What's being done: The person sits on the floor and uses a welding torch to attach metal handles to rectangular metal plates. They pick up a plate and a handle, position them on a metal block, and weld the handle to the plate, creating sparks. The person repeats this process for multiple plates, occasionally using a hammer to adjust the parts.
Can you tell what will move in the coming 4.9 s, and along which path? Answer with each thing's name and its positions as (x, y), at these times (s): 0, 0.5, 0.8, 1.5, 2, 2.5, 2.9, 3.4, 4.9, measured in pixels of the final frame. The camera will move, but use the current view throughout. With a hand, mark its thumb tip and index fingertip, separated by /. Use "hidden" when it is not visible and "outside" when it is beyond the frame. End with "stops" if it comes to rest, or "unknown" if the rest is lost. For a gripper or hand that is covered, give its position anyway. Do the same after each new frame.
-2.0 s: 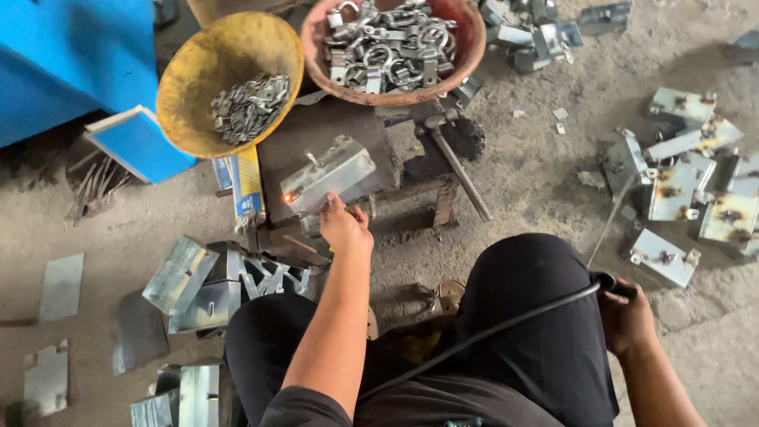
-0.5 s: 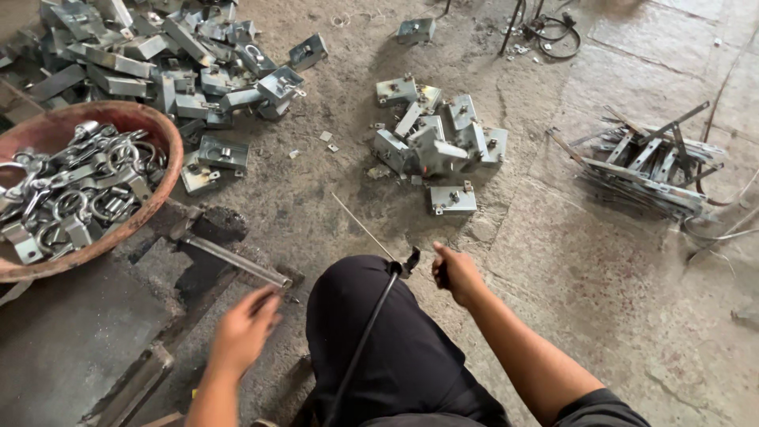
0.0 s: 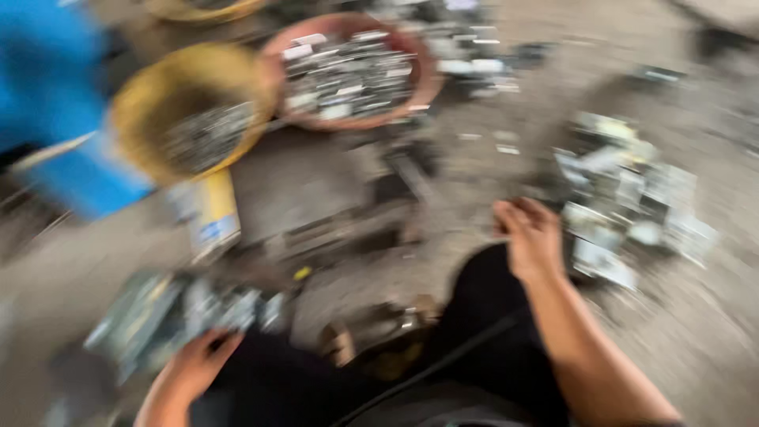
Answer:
rectangular metal box plate with slot: (133, 316) (133, 316) (131, 312) (234, 270) (304, 234) (306, 236) (282, 214) (298, 231) (298, 231)
shiny metal ring handle with clasp: hidden hidden hidden hidden hidden hidden hidden (363, 173) (336, 227)
left hand: (236, 341)/(230, 332) (170, 393)/(166, 393) (169, 327)/(140, 312) (192, 292)/(203, 281) (281, 257)/(284, 253) (342, 148)/(335, 137) (377, 95)/(350, 90) (363, 151)/(363, 159) (309, 202)/(323, 213)
right hand: (500, 208)/(501, 217) (431, 209)/(436, 219) (404, 218)/(407, 222) (400, 200)/(400, 204) (356, 246)/(356, 241) (341, 256)/(343, 251) (348, 235)/(347, 227) (371, 202)/(377, 181) (354, 248)/(359, 260)

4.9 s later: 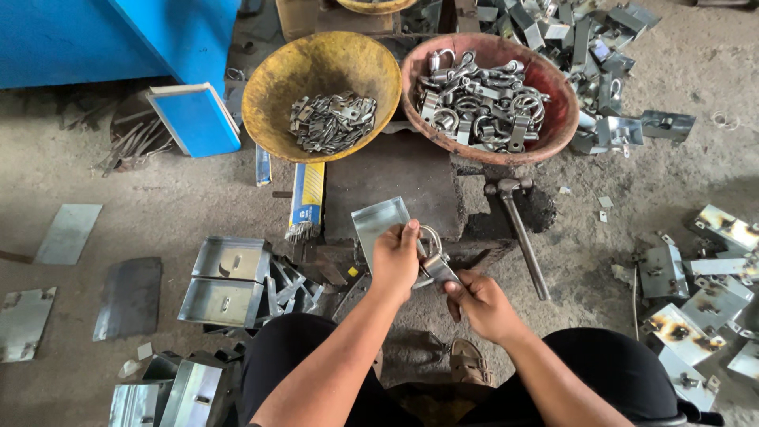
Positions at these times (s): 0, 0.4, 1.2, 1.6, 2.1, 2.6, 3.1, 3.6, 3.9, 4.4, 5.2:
shiny metal ring handle with clasp: (432, 255) (453, 232) (459, 220) (443, 229) (423, 256) (460, 217) (448, 223) (511, 212) (469, 218) (433, 250) (424, 251)
left hand: (413, 222)/(422, 236) (404, 213)/(402, 211) (381, 209)/(387, 218) (400, 217)/(406, 207) (405, 217)/(412, 237) (396, 225)/(404, 212) (383, 216)/(392, 221) (389, 225)/(396, 231) (400, 228)/(408, 233) (418, 232)/(428, 241) (408, 231)/(415, 243)
right hand: (445, 284)/(444, 297) (491, 267)/(482, 258) (487, 248)/(484, 249) (460, 263)/(457, 274) (435, 286)/(433, 297) (481, 248)/(479, 253) (460, 247)/(468, 259) (501, 240)/(488, 244) (476, 244)/(472, 259) (449, 278)/(442, 299) (445, 273)/(438, 287)

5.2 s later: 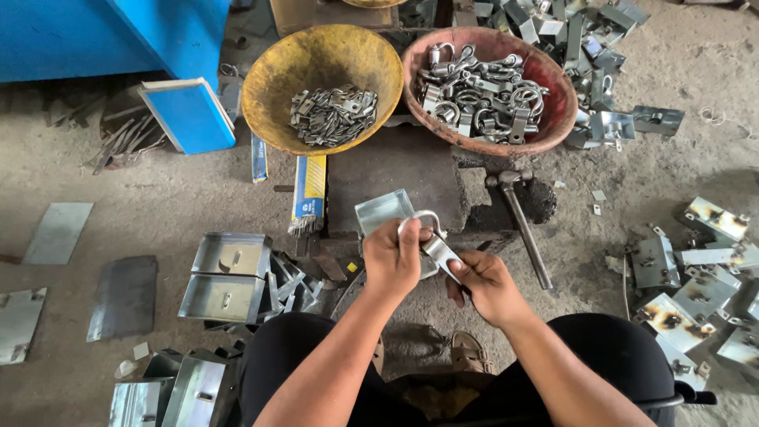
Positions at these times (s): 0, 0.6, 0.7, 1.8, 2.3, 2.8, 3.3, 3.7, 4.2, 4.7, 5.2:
shiny metal ring handle with clasp: (431, 241) (423, 242) (418, 243) (442, 238) (430, 228) (394, 224) stops
ball-peen hammer with metal handle: (525, 227) (525, 227) (525, 227) (525, 227) (525, 227) (517, 215) (496, 212) (674, 312) (612, 212) (451, 257) (439, 277)
left hand: (415, 221)/(422, 233) (391, 212)/(406, 235) (390, 209)/(397, 228) (409, 224)/(413, 222) (413, 208)/(425, 224) (396, 207)/(387, 205) (391, 199)/(392, 196) (393, 201)/(395, 201) (393, 203)/(392, 201) (393, 201)/(389, 198) (399, 213)/(389, 204)
right hand: (451, 262)/(444, 276) (441, 270)/(439, 289) (437, 275)/(435, 291) (470, 250)/(466, 230) (463, 249)/(476, 217) (520, 237)/(527, 223) (503, 252)/(512, 232) (610, 323)/(602, 301) (587, 304)/(589, 267) (473, 302)/(478, 274) (455, 307)/(458, 290)

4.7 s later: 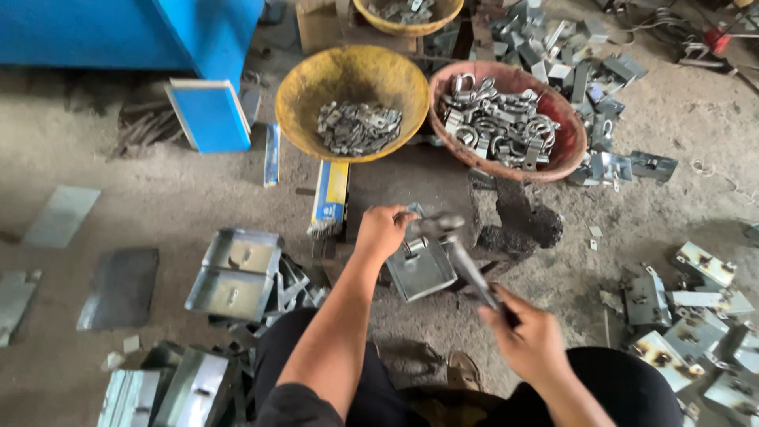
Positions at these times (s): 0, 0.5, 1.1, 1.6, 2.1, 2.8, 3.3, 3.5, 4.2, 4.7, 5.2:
black welding electrode holder with rod and cable: hidden hidden hidden hidden hidden hidden hidden hidden (701, 309) (531, 298) (520, 301)
rectangular metal box plate with slot: (417, 255) (415, 252) (417, 244) (435, 223) (422, 210) (408, 205) (403, 209) (403, 205) (408, 200) stops
ball-peen hammer with metal handle: (468, 268) (452, 287) (454, 288) (533, 254) (490, 233) (527, 229) (532, 241) stops
left hand: (413, 212)/(408, 209) (415, 224)/(406, 215) (397, 218)/(388, 210) (423, 216)/(434, 203) (409, 200)/(414, 195) (406, 275)/(408, 245) (401, 197)/(398, 190) (401, 192)/(395, 187) stops
right hand: (486, 313)/(491, 287) (465, 318)/(467, 303) (470, 314)/(481, 307) (530, 291)/(539, 278) (498, 268)/(503, 245) (533, 262)/(535, 244) (617, 288)/(637, 279) (633, 372)/(650, 373) (749, 288)/(714, 270) (513, 296)/(543, 280) (502, 298)/(533, 286)

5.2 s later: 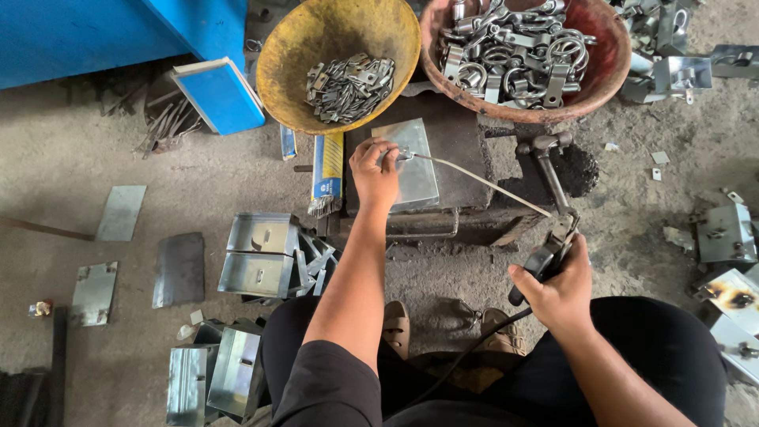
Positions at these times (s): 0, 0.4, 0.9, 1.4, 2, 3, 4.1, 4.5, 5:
black welding electrode holder with rod and cable: (542, 263) (537, 256) (535, 258) (544, 259) (534, 257) (553, 255) (611, 246) (631, 241) (638, 231)
rectangular metal box plate with slot: (406, 164) (406, 163) (406, 161) (404, 160) (405, 158) (403, 160) (402, 162) (391, 176) (426, 167)
left hand: (395, 154)/(394, 148) (392, 154)/(394, 149) (390, 154)/(392, 149) (395, 152)/(392, 146) (395, 152)/(376, 140) (395, 152)/(376, 140) (436, 193)/(379, 182) (369, 219)/(427, 208) (402, 194)/(369, 147)
right hand: (514, 267)/(550, 250) (508, 266)/(540, 247) (506, 268)/(538, 250) (511, 263)/(546, 245) (504, 265)/(536, 245) (526, 253)/(559, 235) (646, 229)/(613, 225) (657, 227)/(634, 223) (620, 236)/(636, 222)

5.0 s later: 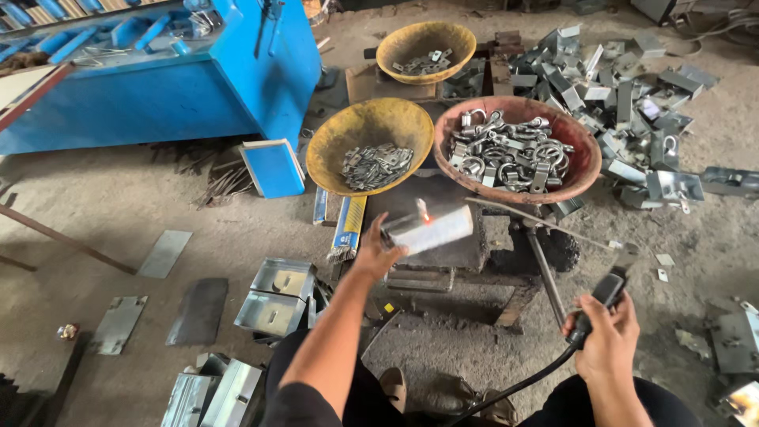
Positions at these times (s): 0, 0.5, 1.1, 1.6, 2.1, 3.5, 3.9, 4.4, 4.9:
black welding electrode holder with rod and cable: (602, 297) (555, 298) (549, 304) (549, 305) (548, 304) (380, 352) (381, 340) (378, 337) (377, 343)
rectangular metal box plate with slot: (428, 229) (424, 242) (426, 241) (425, 241) (425, 239) (417, 242) stops
left hand: (407, 250)/(384, 210) (385, 272)/(384, 220) (385, 272)/(383, 219) (385, 272)/(384, 220) (385, 271)/(384, 219) (439, 361)/(440, 351) (432, 360)/(430, 356) (433, 363)/(437, 356) (434, 364)/(437, 358)
right hand: (587, 299)/(602, 289) (533, 311)/(555, 288) (528, 317)/(546, 294) (528, 318)/(547, 292) (529, 317)/(545, 294) (396, 370)/(388, 346) (392, 357)/(386, 328) (388, 358)/(383, 328) (388, 359)/(384, 335)

